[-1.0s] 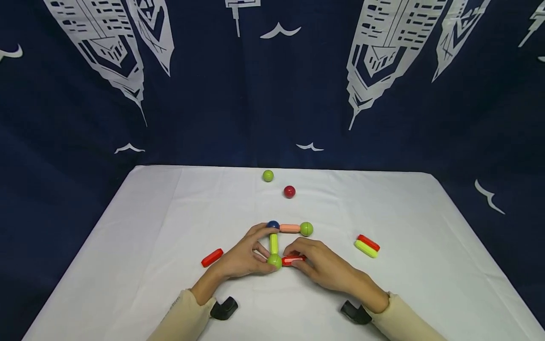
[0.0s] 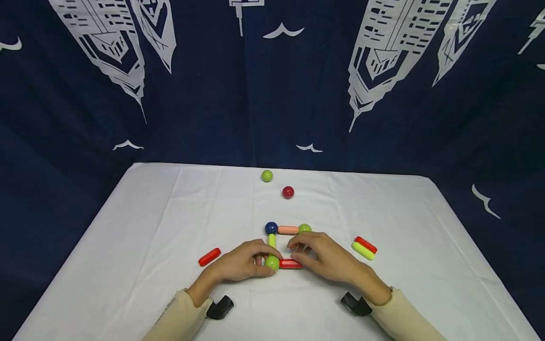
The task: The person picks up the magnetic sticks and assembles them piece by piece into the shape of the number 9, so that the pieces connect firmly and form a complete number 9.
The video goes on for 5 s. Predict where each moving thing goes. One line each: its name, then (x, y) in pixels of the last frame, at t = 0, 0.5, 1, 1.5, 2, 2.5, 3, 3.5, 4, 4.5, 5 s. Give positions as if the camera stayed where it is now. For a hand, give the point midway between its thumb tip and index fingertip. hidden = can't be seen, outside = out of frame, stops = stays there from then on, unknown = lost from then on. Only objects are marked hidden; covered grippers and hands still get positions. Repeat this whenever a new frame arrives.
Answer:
red magnetic ball: (288, 192) (288, 192) (288, 192) (288, 192) (290, 192) (298, 197) (304, 206) (318, 232) (314, 255) (310, 260) (309, 264)
right hand: (295, 253) (301, 207) (298, 189) (294, 191) (294, 194) (300, 197) (308, 207) (319, 234) (316, 257) (312, 264) (312, 267)

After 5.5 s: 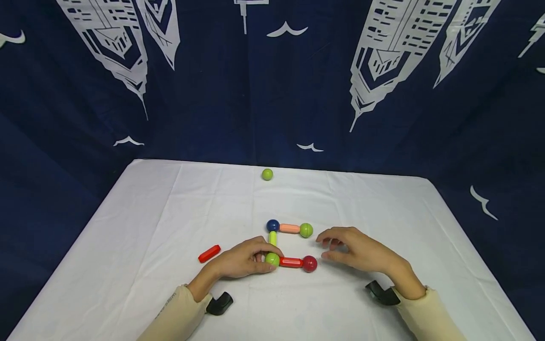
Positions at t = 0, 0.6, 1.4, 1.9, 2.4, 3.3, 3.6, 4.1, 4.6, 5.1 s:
red magnetic stick: (364, 244) (364, 244) (363, 244) (361, 238) (346, 233) (313, 238) (310, 242) stops
right hand: (326, 249) (365, 234) (365, 240) (361, 234) (348, 230) (318, 234) (315, 236) (311, 240) (313, 234) (314, 233)

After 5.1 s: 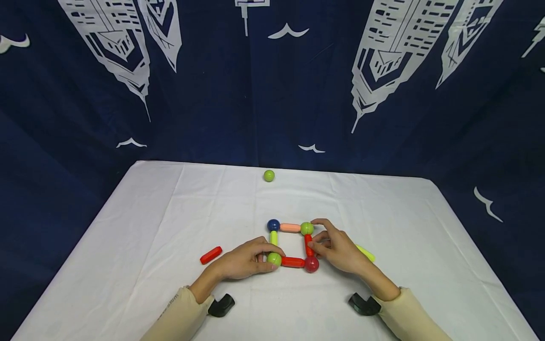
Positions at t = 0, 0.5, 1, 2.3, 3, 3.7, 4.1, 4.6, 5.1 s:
yellow-green magnetic stick: (365, 253) (365, 253) (365, 253) (365, 253) (365, 255) (363, 254) (346, 263) (326, 283) (322, 283)
right hand: (315, 234) (315, 234) (314, 234) (354, 238) (368, 250) (363, 255) (349, 261) (329, 276) (326, 274)

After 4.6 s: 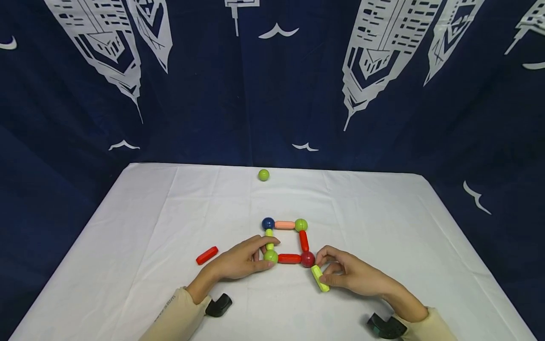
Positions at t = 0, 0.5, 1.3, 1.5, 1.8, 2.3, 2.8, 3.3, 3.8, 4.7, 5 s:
left hand: (282, 254) (282, 254) (282, 253) (283, 254) (283, 254) (283, 254) (283, 253) (283, 253) (269, 224) (270, 170) (273, 170)
right hand: (324, 272) (321, 270) (317, 264) (316, 265) (315, 265) (317, 243) (308, 240) stops

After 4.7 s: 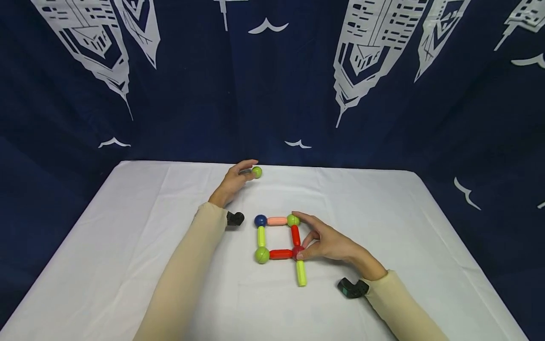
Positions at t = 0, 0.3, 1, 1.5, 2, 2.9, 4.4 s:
green magnetic ball: (257, 171) (257, 172) (256, 172) (254, 177) (262, 194) (281, 277) (300, 295)
left hand: (263, 168) (266, 168) (265, 173) (265, 176) (273, 194) (291, 279) (313, 296)

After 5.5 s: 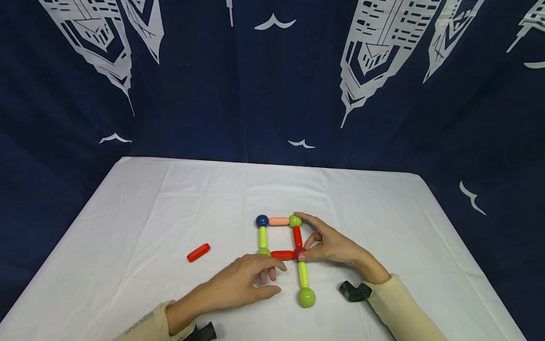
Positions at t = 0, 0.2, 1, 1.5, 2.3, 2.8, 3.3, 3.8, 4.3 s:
red magnetic stick: (198, 252) (198, 252) (198, 252) (199, 253) (199, 252) (214, 262) (248, 283) (268, 291) (282, 294)
left hand: (289, 281) (265, 267) (207, 246) (209, 254) (210, 254) (223, 263) (257, 284) (276, 291) (290, 294)

